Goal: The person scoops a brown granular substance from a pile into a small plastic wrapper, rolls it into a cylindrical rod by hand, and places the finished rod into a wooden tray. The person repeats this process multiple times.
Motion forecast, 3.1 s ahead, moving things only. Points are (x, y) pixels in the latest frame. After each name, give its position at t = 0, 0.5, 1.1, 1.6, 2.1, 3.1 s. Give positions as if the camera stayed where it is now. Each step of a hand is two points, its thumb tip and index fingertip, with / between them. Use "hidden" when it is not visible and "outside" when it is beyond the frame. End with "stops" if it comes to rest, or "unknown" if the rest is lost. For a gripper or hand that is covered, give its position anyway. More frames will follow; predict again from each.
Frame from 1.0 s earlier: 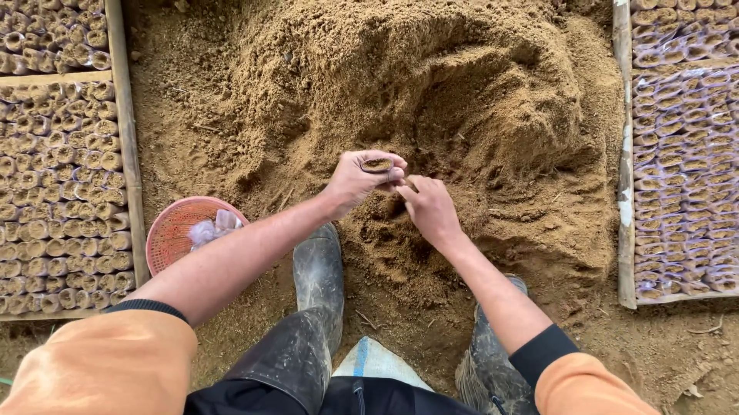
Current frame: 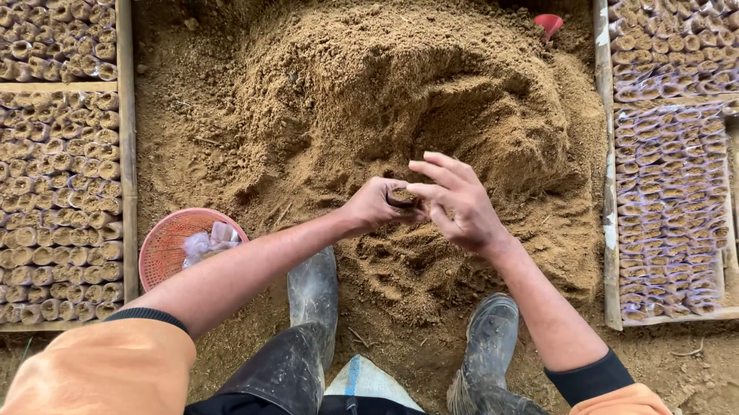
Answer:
small soil-filled plastic wrapper: (401, 197) (401, 201) (390, 194) (379, 193) (394, 194) (387, 207)
left hand: (418, 219)/(424, 198) (418, 219)/(423, 201) (408, 207)/(412, 196) (400, 205)/(401, 197) (409, 215)/(415, 200) (409, 223)/(411, 216)
right hand: (435, 197)/(408, 187) (435, 202)/(404, 193) (441, 181)/(431, 163) (412, 203)/(409, 181) (423, 190)/(410, 154) (408, 222)/(379, 202)

